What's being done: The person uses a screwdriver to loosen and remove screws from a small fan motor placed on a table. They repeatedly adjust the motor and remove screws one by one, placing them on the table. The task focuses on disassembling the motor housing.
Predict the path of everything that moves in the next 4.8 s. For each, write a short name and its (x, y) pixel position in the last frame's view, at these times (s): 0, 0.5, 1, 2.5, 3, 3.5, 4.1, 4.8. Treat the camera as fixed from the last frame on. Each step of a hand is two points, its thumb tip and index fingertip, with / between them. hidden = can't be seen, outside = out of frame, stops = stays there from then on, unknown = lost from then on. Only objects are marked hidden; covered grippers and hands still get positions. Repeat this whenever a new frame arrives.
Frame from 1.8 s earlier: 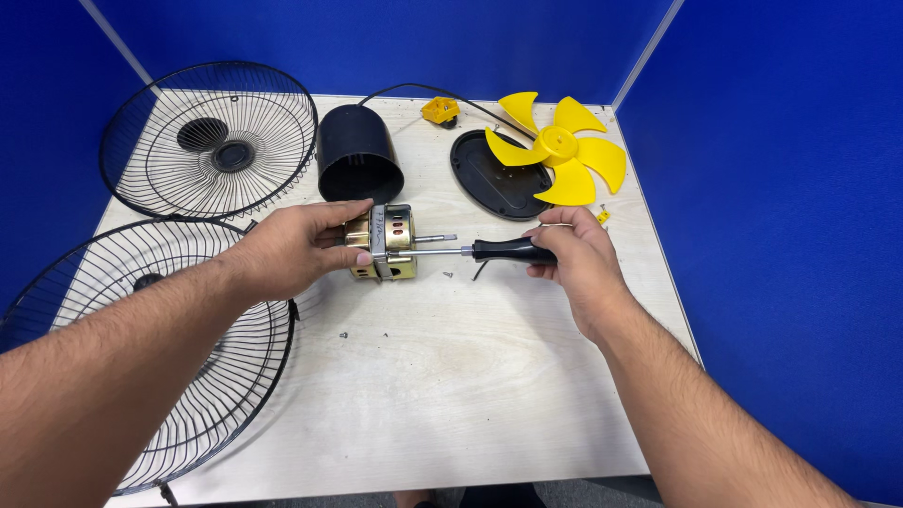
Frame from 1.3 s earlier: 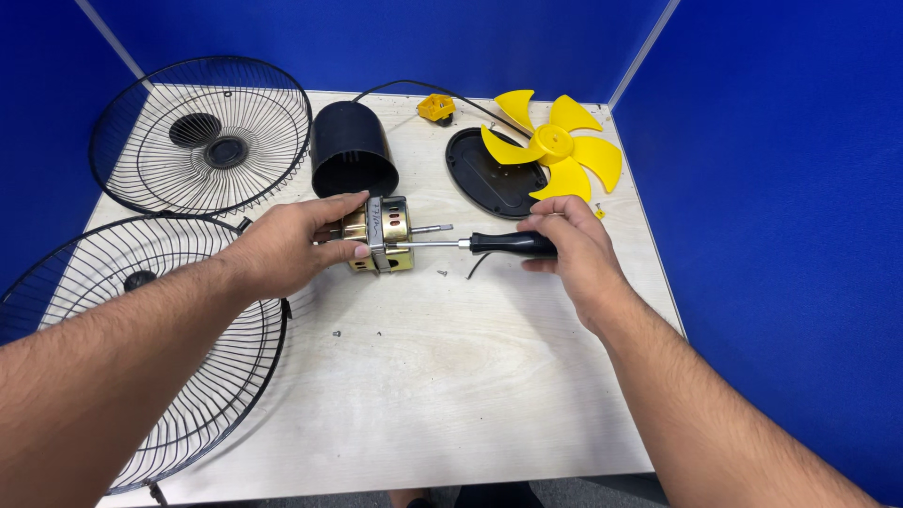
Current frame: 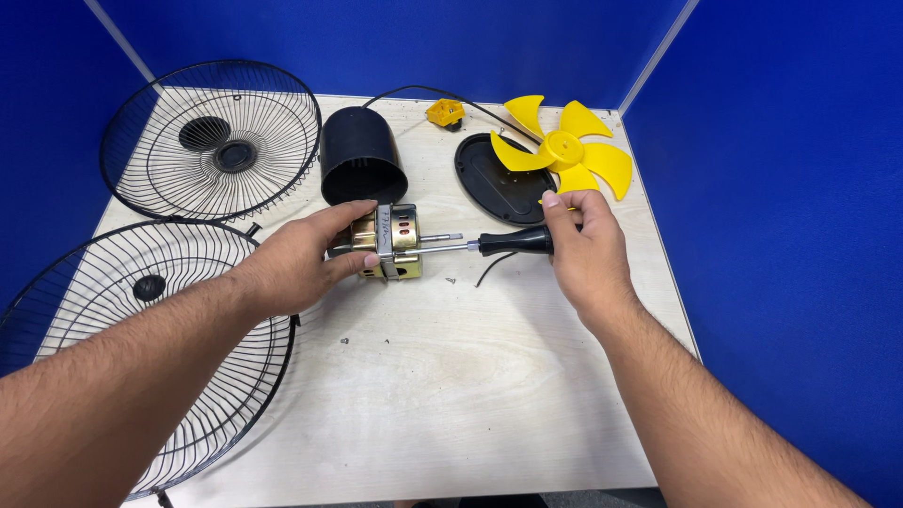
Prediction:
right hand: (550, 202)/(551, 212) (553, 218)/(547, 210) (554, 205)/(550, 217) (539, 224)/(536, 212) (537, 217)/(539, 221) (550, 239)/(547, 235) (545, 229)/(534, 220) (538, 228)/(534, 218)

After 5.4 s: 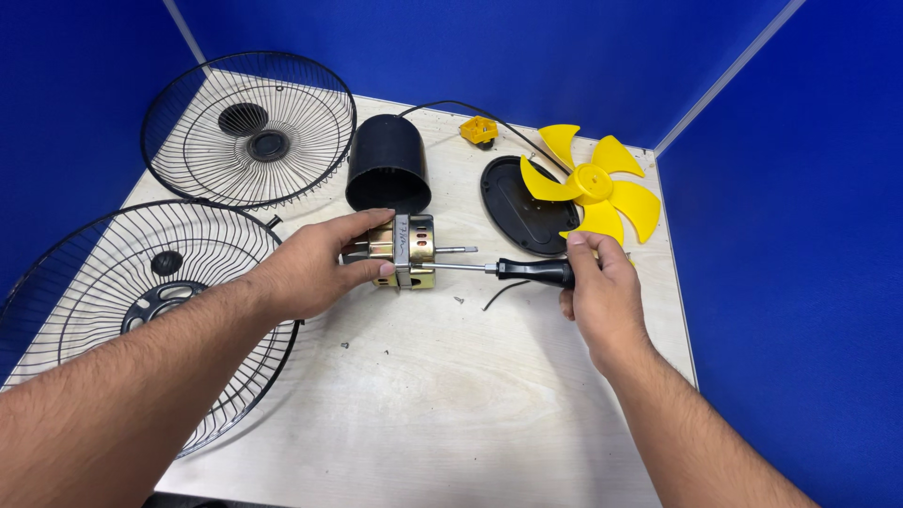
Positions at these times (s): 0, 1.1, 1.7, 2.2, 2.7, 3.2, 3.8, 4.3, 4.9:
right hand: (571, 239)/(565, 245) (562, 248)/(558, 239) (559, 251)/(557, 253) (545, 253)/(550, 257) (563, 258)/(548, 273) (553, 247)/(549, 264) (557, 253)/(564, 240) (553, 234)/(560, 243) (557, 238)/(559, 255)

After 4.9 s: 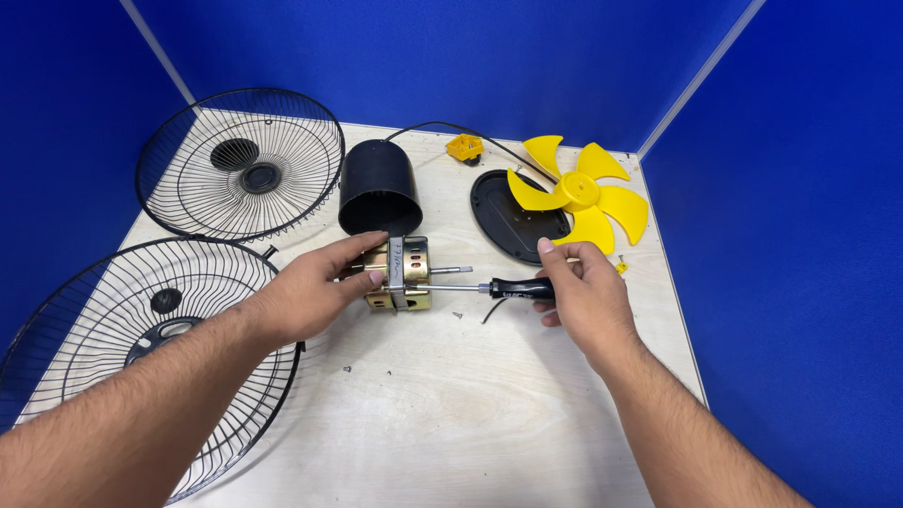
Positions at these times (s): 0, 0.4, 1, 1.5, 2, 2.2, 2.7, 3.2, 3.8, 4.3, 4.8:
right hand: (546, 250)/(550, 266) (543, 260)/(544, 255) (541, 275)/(545, 263) (544, 283)/(549, 249) (543, 268)/(547, 246) (553, 242)/(544, 259) (558, 249)/(547, 240) (556, 240)/(551, 244) (549, 244)/(548, 235) (535, 251)/(541, 242) (548, 254)/(547, 241)

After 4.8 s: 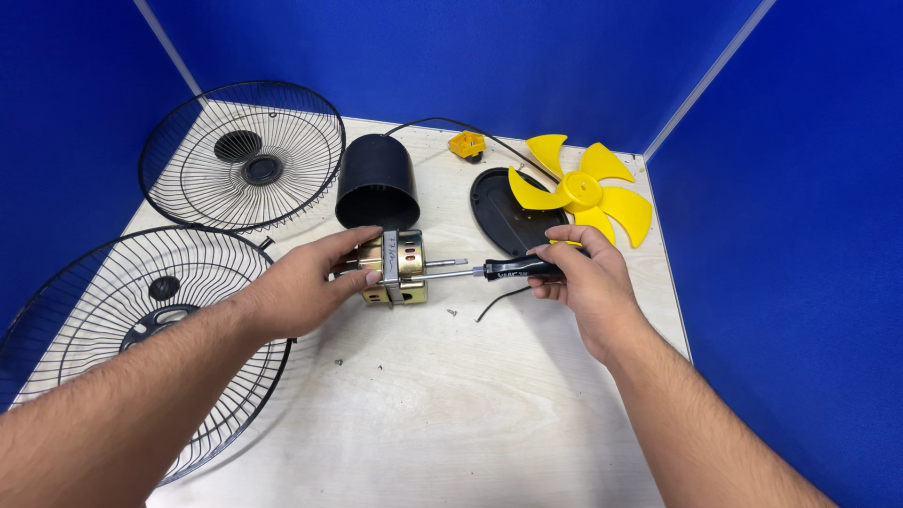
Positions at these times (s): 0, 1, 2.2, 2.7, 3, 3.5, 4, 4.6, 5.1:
brass-colored fan motor: (392, 267) (397, 271) (409, 282) stops
black-handled screwdriver: (492, 270) (503, 275) (532, 273) (530, 220) (498, 201) (492, 219) (603, 252) (654, 290) (647, 265)
small silver screw: hidden (421, 276) (428, 262) (421, 220) (447, 231) (468, 248) hidden hidden hidden
left hand: (379, 270)/(373, 233) (374, 292)/(366, 276) (425, 274)/(421, 263) (423, 235)/(421, 228) (453, 243)/(443, 242) (465, 254)/(465, 239) (521, 271)/(521, 249) (494, 267)/(494, 256) (484, 257)/(486, 247)
right hand: (547, 248)/(547, 235) (559, 264)/(555, 246) (595, 267)/(584, 254) (563, 243)/(536, 217) (472, 226)/(481, 242) (476, 248)/(477, 256) (573, 279)/(577, 276) (633, 311)/(641, 313) (618, 277)/(622, 285)

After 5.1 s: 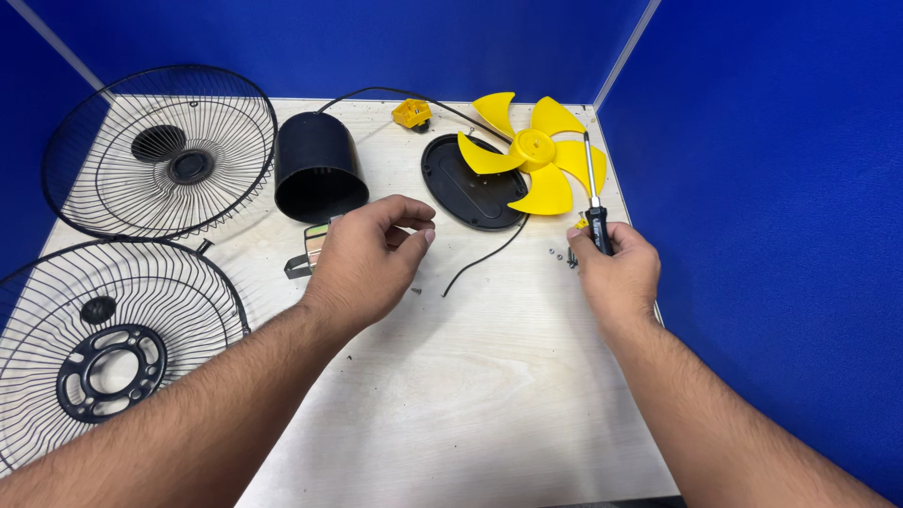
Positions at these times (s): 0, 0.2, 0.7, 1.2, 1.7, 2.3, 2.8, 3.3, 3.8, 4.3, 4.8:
brass-colored fan motor: (319, 247) (319, 247) (334, 258) (330, 256) (345, 265) (353, 249) (342, 250) stops
black-handled screwdriver: (597, 216) (558, 202) (457, 196) (440, 219) (432, 234) (409, 247) (430, 251) (456, 270) (453, 265) (448, 267) (457, 261)
left hand: (425, 232)/(428, 221) (398, 230)/(400, 217) (332, 275)/(312, 221) (347, 293)/(312, 212) (348, 247)/(324, 221) (349, 218)/(321, 214) (347, 243)/(332, 194) (363, 276)/(351, 209) stops
right hand: (570, 232)/(576, 240) (533, 222)/(540, 232) (435, 223)/(443, 223) (423, 250)/(431, 250) (418, 264)/(420, 260) (393, 276)/(392, 264) (435, 257)/(444, 278) (455, 284)/(475, 286) (449, 287)/(467, 273) (452, 271)/(470, 282) (466, 228)/(478, 260)

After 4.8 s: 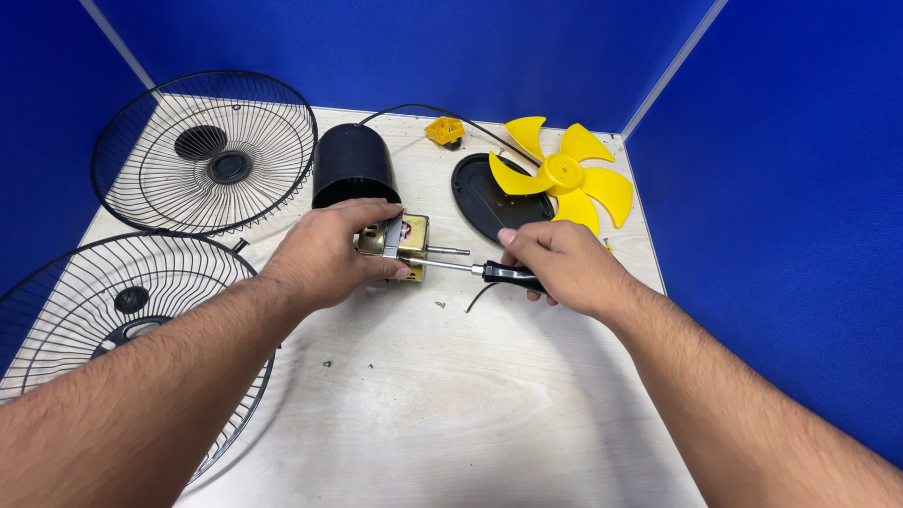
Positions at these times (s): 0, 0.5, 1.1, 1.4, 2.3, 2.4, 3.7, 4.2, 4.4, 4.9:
black-handled screwdriver: (492, 271) (494, 260) (485, 252) (487, 252) (488, 251) (486, 249) (489, 251) stops
left hand: (407, 276)/(397, 211) (407, 272)/(391, 209) (373, 263)/(387, 202) (376, 260)/(387, 203) (374, 260)/(384, 208) (374, 259)/(386, 207) (375, 252)/(376, 204) stops
right hand: (504, 240)/(512, 272) (554, 207)/(538, 231) (523, 226)/(534, 242) (539, 231)/(527, 239) (542, 219)/(541, 219) (543, 222)/(540, 208) (539, 220)/(560, 207) (557, 223)/(557, 211) (549, 226)/(552, 204) (548, 216)/(545, 232)

